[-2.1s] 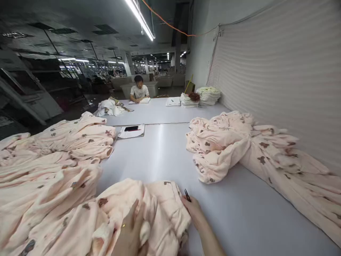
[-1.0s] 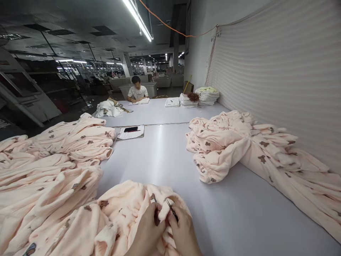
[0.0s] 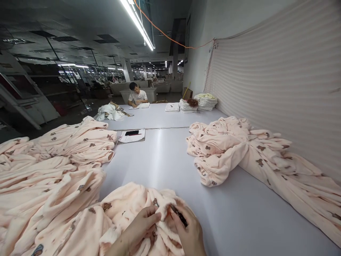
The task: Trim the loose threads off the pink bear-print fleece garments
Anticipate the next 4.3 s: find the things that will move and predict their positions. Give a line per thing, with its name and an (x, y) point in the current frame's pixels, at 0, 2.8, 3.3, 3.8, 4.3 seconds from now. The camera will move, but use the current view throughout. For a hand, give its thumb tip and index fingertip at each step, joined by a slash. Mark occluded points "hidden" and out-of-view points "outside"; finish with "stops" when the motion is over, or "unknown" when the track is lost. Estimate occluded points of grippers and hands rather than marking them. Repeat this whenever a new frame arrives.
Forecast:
black thread snips: (180, 215) hidden (169, 231) (175, 227) hidden
pink bear-print fleece garment: (137, 217) (138, 228) (133, 229) (132, 231) (133, 233)
left hand: (164, 214)/(160, 218) (165, 225)/(163, 231) (156, 219)/(158, 228) (158, 223)/(158, 230) (150, 229)/(147, 210)

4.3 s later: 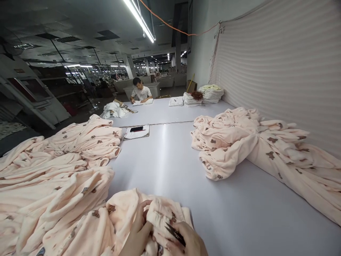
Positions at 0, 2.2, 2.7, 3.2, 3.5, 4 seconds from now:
black thread snips: hidden hidden (198, 208) (188, 196) (176, 213) (178, 215)
pink bear-print fleece garment: (139, 223) (123, 249) (138, 226) (141, 225) (134, 227) (137, 230)
left hand: (155, 220)/(152, 202) (143, 210)/(146, 194) (124, 224)/(123, 220) (159, 236)/(155, 232) (172, 226)/(172, 219) (161, 222)/(167, 216)

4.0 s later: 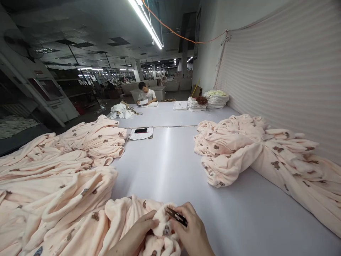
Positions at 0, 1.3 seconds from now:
black thread snips: (177, 217) (169, 220)
left hand: (160, 223)/(166, 217) (160, 222)/(160, 227)
right hand: (174, 217)/(173, 214) (167, 219)/(164, 223)

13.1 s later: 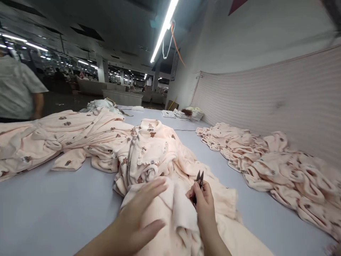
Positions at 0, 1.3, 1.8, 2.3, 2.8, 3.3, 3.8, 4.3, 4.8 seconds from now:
black thread snips: (198, 185) (194, 219) (192, 220) (191, 222) (183, 214) (219, 216) (221, 222) (207, 227) (205, 212)
pink bear-print fleece robe: (168, 193) (175, 193) (172, 193) (170, 190) (169, 188) (172, 189) (178, 191) (183, 194) (180, 192)
left hand: (176, 226)/(175, 199) (160, 209)/(164, 201) (154, 220)/(152, 238) (164, 215)/(161, 218) (168, 198)/(170, 193) (169, 182)/(171, 179) (189, 210)/(190, 209) (191, 216)/(199, 217) (179, 206)/(181, 208)
right hand: (196, 181)/(195, 186) (190, 219)/(189, 222) unknown

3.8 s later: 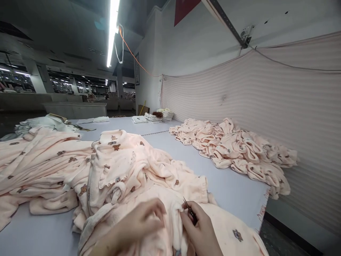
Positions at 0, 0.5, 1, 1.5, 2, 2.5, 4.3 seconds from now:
black thread snips: (191, 213) (179, 224) (178, 209) (174, 221) (175, 217) (194, 209) (167, 212)
left hand: (158, 216)/(160, 215) (162, 221)/(170, 219) (150, 217)/(153, 218) (150, 216)/(157, 212) (154, 219)/(162, 217) (162, 201)/(163, 194) (146, 221)/(145, 227)
right hand: (182, 212)/(181, 212) (175, 225)/(171, 217) (180, 216)/(177, 215) (167, 222)/(163, 210) (172, 217)/(166, 215) (197, 208)/(193, 217) (168, 214)/(163, 214)

